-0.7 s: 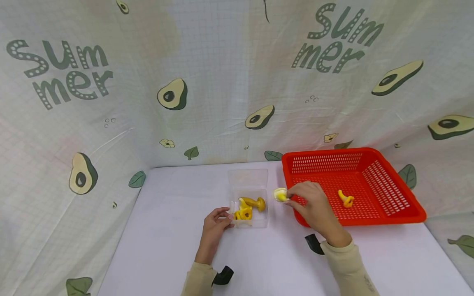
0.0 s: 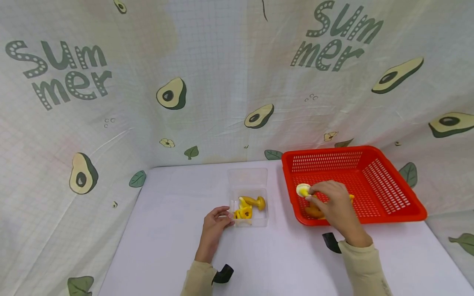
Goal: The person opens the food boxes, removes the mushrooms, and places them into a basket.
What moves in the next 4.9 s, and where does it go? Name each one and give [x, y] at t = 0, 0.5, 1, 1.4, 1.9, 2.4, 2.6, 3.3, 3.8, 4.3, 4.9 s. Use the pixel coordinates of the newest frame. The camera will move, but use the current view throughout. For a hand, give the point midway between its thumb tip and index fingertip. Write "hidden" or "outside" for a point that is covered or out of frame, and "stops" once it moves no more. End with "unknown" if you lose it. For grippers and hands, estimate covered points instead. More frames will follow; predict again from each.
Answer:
small yellow mushroom: [304, 191] [312, 190] [314, 193] [303, 199] stops
small yellow mushroom: [246, 213] [246, 213] [246, 213] [246, 213] [246, 213] [246, 213] [246, 213] [246, 213] [246, 212] [247, 204] [268, 196]
right hand: [311, 200] [320, 199] [322, 191] [310, 192] [276, 204] [252, 212] [249, 213] [246, 214] [246, 217] [254, 211] [278, 208]

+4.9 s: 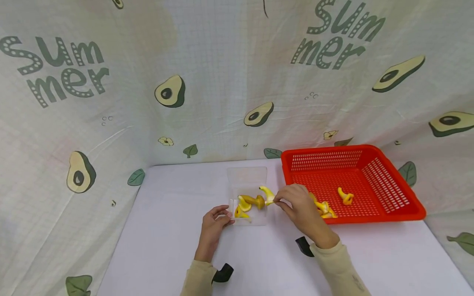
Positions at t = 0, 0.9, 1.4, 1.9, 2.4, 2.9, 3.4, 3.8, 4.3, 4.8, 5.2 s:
small yellow mushroom: [267, 195] [315, 185] [316, 190] [305, 176] stops
small yellow mushroom: [239, 214] [239, 214] [239, 214] [239, 214] [239, 214] [239, 214] [240, 213] [241, 214] [242, 214] [243, 206] [254, 199]
right hand: [277, 207] [325, 196] [327, 195] [281, 207] [248, 213] [240, 214] [239, 216] [241, 216] [242, 215] [244, 206] [259, 198]

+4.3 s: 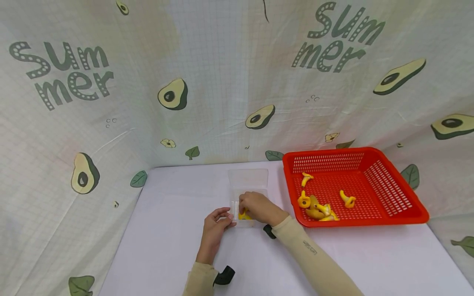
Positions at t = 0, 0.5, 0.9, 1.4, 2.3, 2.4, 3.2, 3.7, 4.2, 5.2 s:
small yellow mushroom: [244, 215] [244, 207] [255, 200] [282, 193] [323, 187] [325, 187] [336, 176] stops
right hand: [244, 217] [245, 208] [260, 200] [290, 193] [333, 185] [336, 184] [280, 202] [249, 207] [242, 207] [246, 212]

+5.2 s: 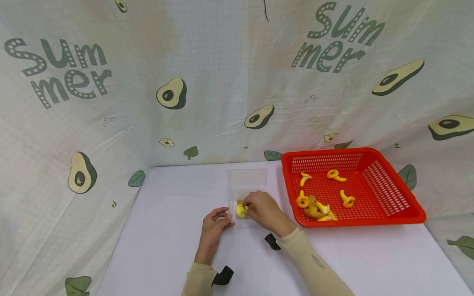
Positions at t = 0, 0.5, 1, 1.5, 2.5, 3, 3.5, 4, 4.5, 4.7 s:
small yellow mushroom: [241, 210] [255, 201] [285, 194] [312, 191] [328, 189] stops
large ochre mushroom: [241, 202] [241, 202] [241, 202] [241, 202] [241, 202] [241, 202] [245, 210] [247, 209] [249, 207] [250, 203]
right hand: [245, 212] [262, 205] [294, 197] [322, 194] [295, 199] [258, 211] [251, 215] stops

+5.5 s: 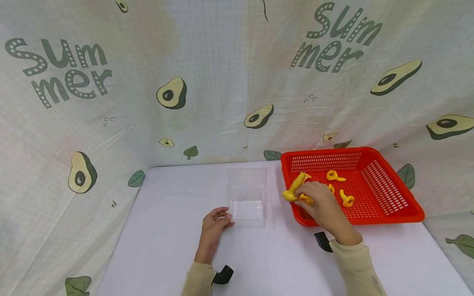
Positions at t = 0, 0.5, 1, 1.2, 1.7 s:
large ochre mushroom: [295, 187] [324, 186] [339, 190] [341, 190] [344, 194]
right hand: [298, 204] [328, 203] [346, 206] [348, 207] [351, 208]

